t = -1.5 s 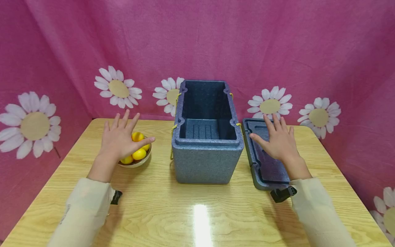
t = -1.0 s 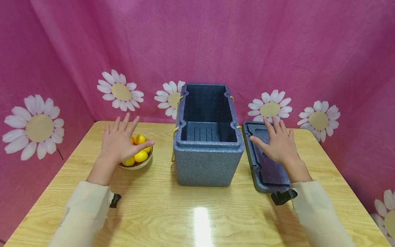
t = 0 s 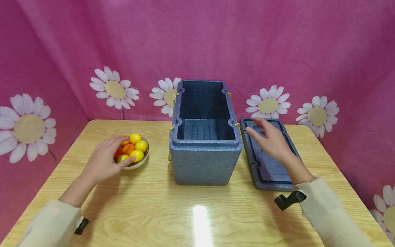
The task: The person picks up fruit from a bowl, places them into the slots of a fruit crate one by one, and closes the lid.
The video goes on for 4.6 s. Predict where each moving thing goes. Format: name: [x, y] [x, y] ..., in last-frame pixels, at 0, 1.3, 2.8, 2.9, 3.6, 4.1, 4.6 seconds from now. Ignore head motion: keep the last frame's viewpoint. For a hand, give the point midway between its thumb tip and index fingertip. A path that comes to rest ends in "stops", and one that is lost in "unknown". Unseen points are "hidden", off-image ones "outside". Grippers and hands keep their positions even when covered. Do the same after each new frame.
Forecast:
yellow lemon: [136, 155] [136, 155] [137, 156] [137, 156] [136, 151] [141, 145] [148, 139]
left hand: [138, 147] [141, 153] [144, 154] [144, 154] [143, 149] [148, 143] [154, 138]
right hand: [249, 123] [239, 120] [236, 126] stops

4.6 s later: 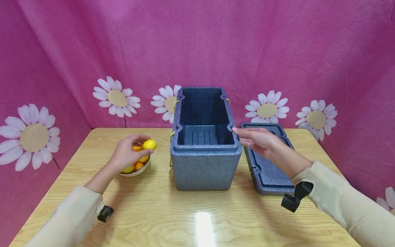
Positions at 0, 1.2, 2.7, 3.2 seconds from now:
yellow lemon: [149, 145] [163, 125] [194, 95] [201, 83]
left hand: [156, 143] [168, 125] [198, 97] [204, 86]

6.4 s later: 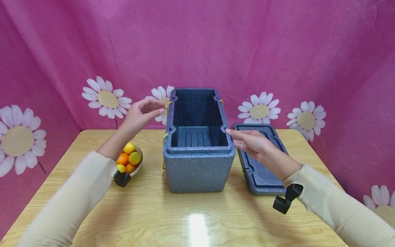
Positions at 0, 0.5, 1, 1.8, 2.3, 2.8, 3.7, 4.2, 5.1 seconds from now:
red-orange tangerine: hidden hidden hidden [109, 162] [109, 160] [108, 158] [121, 142] [135, 135] [145, 126]

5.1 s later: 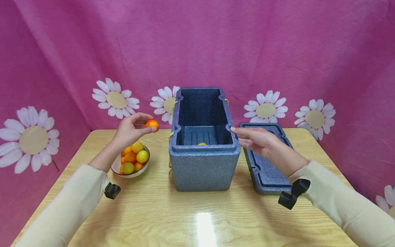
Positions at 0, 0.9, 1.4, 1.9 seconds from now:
red-orange tangerine: [152, 126] [170, 106] [182, 97] [194, 86]
left hand: [158, 123] [176, 105] [189, 97] [198, 85]

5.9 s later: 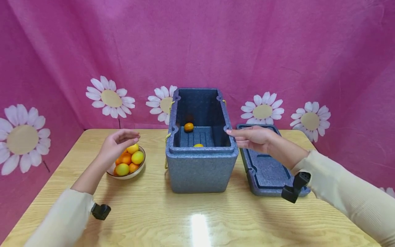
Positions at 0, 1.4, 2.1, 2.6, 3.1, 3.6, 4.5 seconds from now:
greenish-yellow lemon: [122, 169] [122, 169] [122, 166] [128, 158] [134, 151] [136, 145] [143, 131]

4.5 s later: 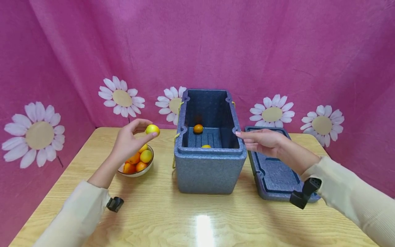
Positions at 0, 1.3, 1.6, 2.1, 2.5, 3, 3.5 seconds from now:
greenish-yellow lemon: [152, 130] [171, 115] [175, 113] [184, 107] [191, 103] [201, 98] [208, 89]
left hand: [159, 129] [177, 115] [181, 112] [189, 106] [196, 102] [204, 97] [210, 88]

